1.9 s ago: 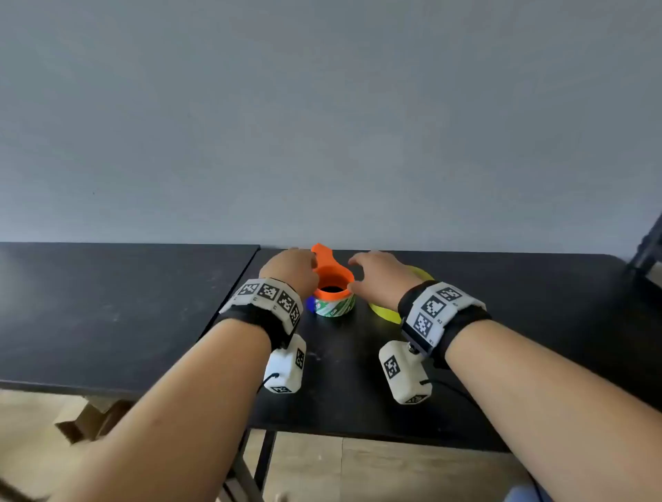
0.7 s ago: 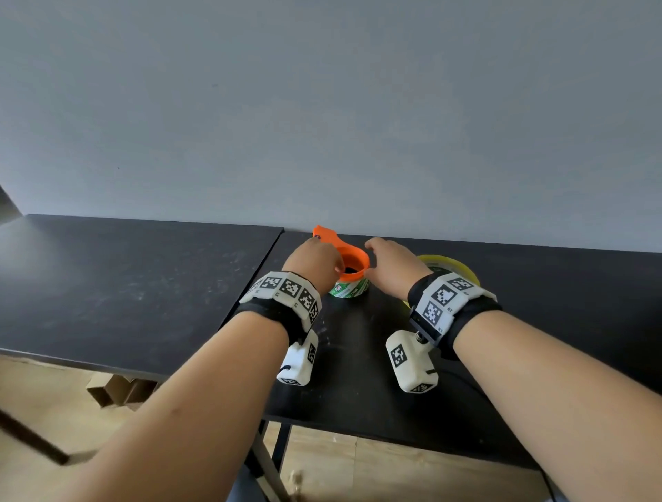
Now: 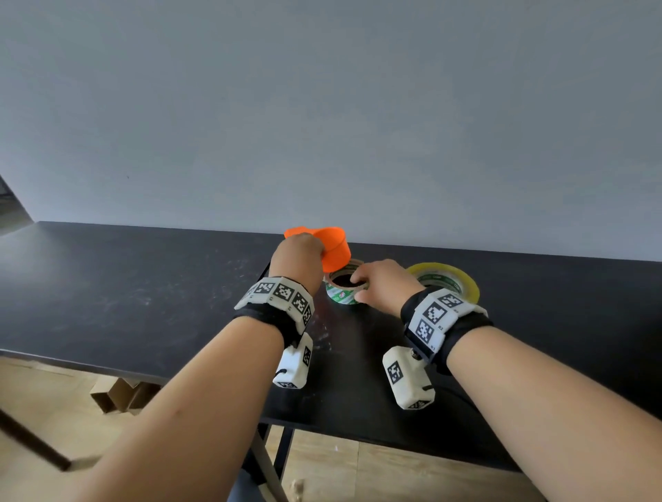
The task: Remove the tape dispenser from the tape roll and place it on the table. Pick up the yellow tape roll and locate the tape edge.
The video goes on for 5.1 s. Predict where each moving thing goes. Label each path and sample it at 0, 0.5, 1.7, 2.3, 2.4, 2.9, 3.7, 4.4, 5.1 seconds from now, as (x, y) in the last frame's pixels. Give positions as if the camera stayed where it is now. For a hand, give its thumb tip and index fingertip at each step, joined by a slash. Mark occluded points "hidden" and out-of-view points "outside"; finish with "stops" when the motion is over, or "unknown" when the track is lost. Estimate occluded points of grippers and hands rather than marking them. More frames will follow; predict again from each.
orange and blue tape dispenser: (327, 246) (320, 257) (310, 266) stops
green and white printed tape roll: (344, 286) (368, 263) (503, 282) (516, 281) stops
yellow tape roll: (443, 283) (443, 283) (473, 304) (456, 302) (452, 302) (434, 297) (436, 260) (437, 237) (436, 236)
left hand: (312, 255)/(321, 256) (314, 261)/(312, 265) (430, 272)/(433, 274) (400, 273)/(408, 275) (385, 274)/(394, 274) (360, 278)/(366, 271) (417, 245)/(419, 247) (424, 242)/(419, 232) (420, 236)/(417, 229)
right hand: (357, 291)/(351, 280) (383, 267)/(378, 265) (528, 288)/(520, 279) (450, 287)/(448, 277) (431, 305)/(432, 302) (420, 307)/(421, 314) (428, 254)/(419, 252) (439, 243)/(432, 241) (435, 242)/(419, 226)

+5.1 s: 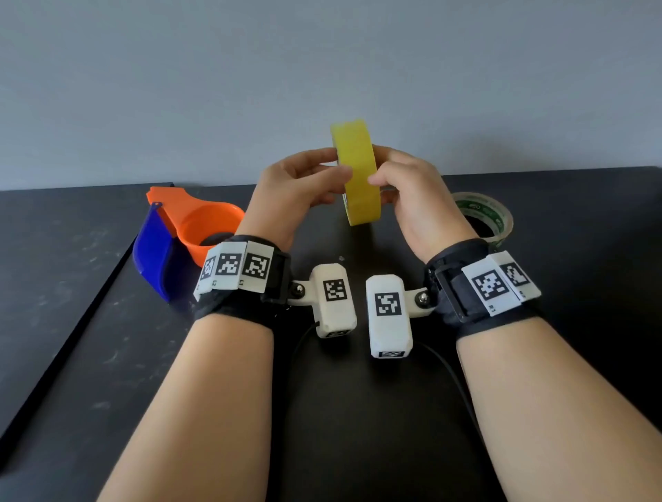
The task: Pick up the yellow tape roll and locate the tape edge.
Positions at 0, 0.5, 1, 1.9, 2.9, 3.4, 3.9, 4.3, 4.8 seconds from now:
yellow tape roll: (357, 173) (354, 175) (352, 171) (347, 180) (348, 181) (353, 181) (344, 179) (345, 178) (351, 181)
left hand: (346, 170)/(343, 157) (348, 174)/(340, 157) (353, 173)/(338, 150) (338, 165)/(327, 151) (340, 164)/(320, 147) (352, 183)/(334, 147) (339, 165)/(316, 144) (344, 176)/(327, 139) (348, 174)/(326, 142)
right hand: (368, 177)/(343, 154) (369, 192)/(340, 159) (366, 177)/(351, 178) (360, 191)/(334, 173) (361, 192)/(339, 185) (362, 181)/(343, 177) (358, 186)/(342, 184) (358, 183)/(337, 184) (365, 182)/(360, 185)

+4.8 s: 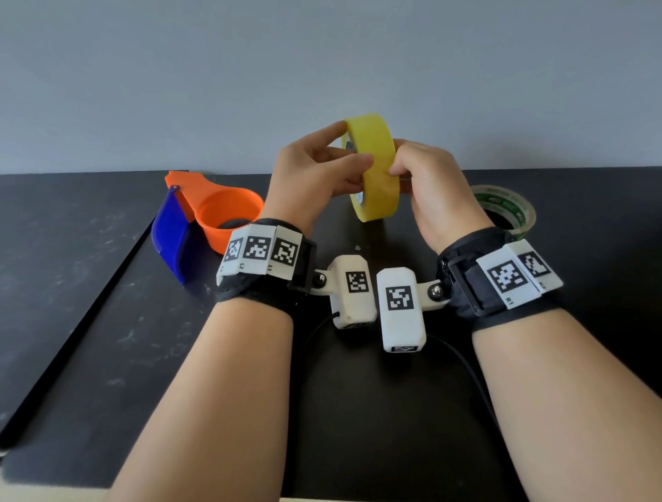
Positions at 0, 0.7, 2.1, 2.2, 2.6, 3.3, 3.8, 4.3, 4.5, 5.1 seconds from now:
left hand: (369, 159)/(346, 128) (360, 160)/(341, 123) (361, 162)/(332, 126) (357, 157)/(328, 126) (350, 139)/(329, 123) (364, 153)/(330, 125) (362, 148)/(328, 125) (364, 152)/(331, 127) (364, 151)/(330, 128) (360, 145)/(335, 127)
right hand: (387, 168)/(379, 174) (376, 163)/(365, 170) (376, 170)/(357, 171) (376, 174)/(352, 168) (374, 175)/(351, 166) (375, 174)/(362, 168) (372, 176)/(361, 181) (375, 186)/(360, 181) (380, 193)/(360, 179) (372, 173)/(371, 187)

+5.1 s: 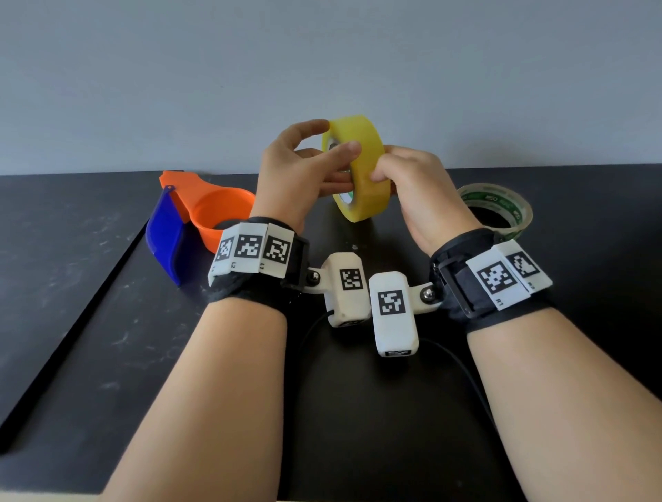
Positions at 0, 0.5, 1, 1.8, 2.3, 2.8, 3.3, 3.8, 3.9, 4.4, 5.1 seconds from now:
left hand: (356, 143)/(330, 125) (347, 140)/(325, 123) (336, 132)/(334, 114) (340, 138)/(345, 145) (334, 141)/(335, 145) (337, 131)/(341, 121) (336, 136)/(337, 143) (334, 141)/(338, 147) (336, 143)/(339, 149) (325, 130)/(328, 133) (323, 132)/(326, 139)
right hand: (368, 172)/(367, 186) (367, 180)/(348, 174) (369, 170)/(353, 158) (353, 171)/(344, 153) (354, 171)/(351, 144) (362, 165)/(357, 142) (355, 168)/(351, 144) (355, 167)/(351, 145) (354, 167)/(348, 143) (344, 182)/(344, 155) (345, 189)/(344, 156)

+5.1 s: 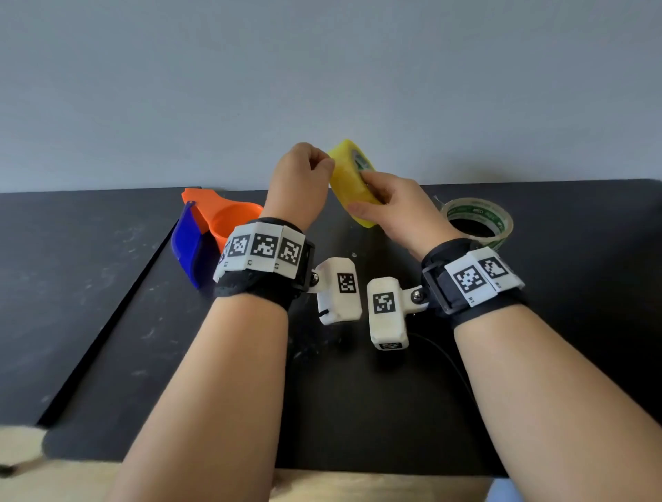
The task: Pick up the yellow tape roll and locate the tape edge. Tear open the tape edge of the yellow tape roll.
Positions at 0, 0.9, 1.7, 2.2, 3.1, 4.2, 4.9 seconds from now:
yellow tape roll: (354, 183) (353, 241) (351, 257) (347, 251) (342, 263) (359, 274) (348, 257)
left hand: (327, 155)/(329, 160) (302, 194)/(305, 210) (318, 233)/(318, 237) (305, 221)/(314, 221) (304, 210)/(313, 221) (281, 155)/(295, 158) (239, 162)/(253, 169)
right hand: (346, 203)/(345, 174) (342, 260)/(341, 237) (333, 287)/(331, 256) (327, 277)/(337, 254) (319, 285)/(339, 277) (326, 222)/(354, 211) (337, 250)/(351, 209)

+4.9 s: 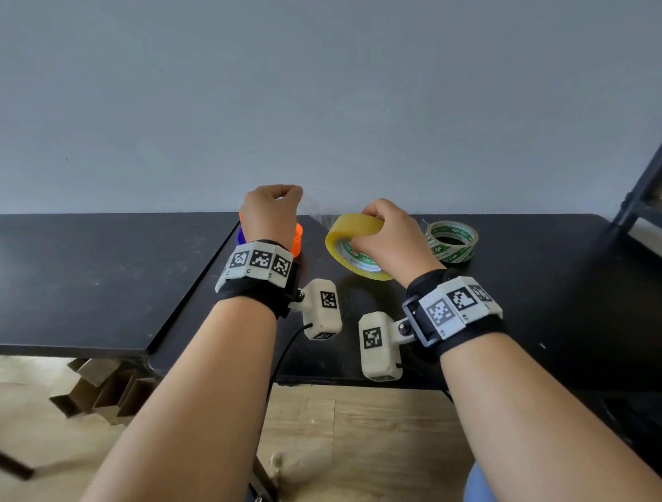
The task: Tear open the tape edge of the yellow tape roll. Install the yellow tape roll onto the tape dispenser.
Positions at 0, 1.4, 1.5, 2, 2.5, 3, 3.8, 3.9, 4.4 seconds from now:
orange and blue tape dispenser: (294, 238) (333, 208) (343, 217) (347, 247) (336, 235) stops
yellow tape roll: (359, 246) (386, 205) (389, 207) (386, 205) (353, 196) (339, 224) (339, 253) (340, 257) (342, 258)
left hand: (295, 185)/(301, 190) (314, 208)/(312, 203) (318, 220)/(320, 213) (311, 268)/(309, 255) (335, 204)/(335, 206) (320, 212)/(310, 235) (321, 241)/(309, 259) (325, 243)/(307, 260) (331, 238)/(315, 259)
right hand: (352, 239)/(361, 215) (383, 194)/(397, 178) (383, 195)/(398, 180) (384, 191)/(400, 174) (371, 170)/(378, 166) (351, 210)/(364, 224) (358, 234)/(364, 231) (364, 236)/(371, 221) (356, 245)/(371, 244)

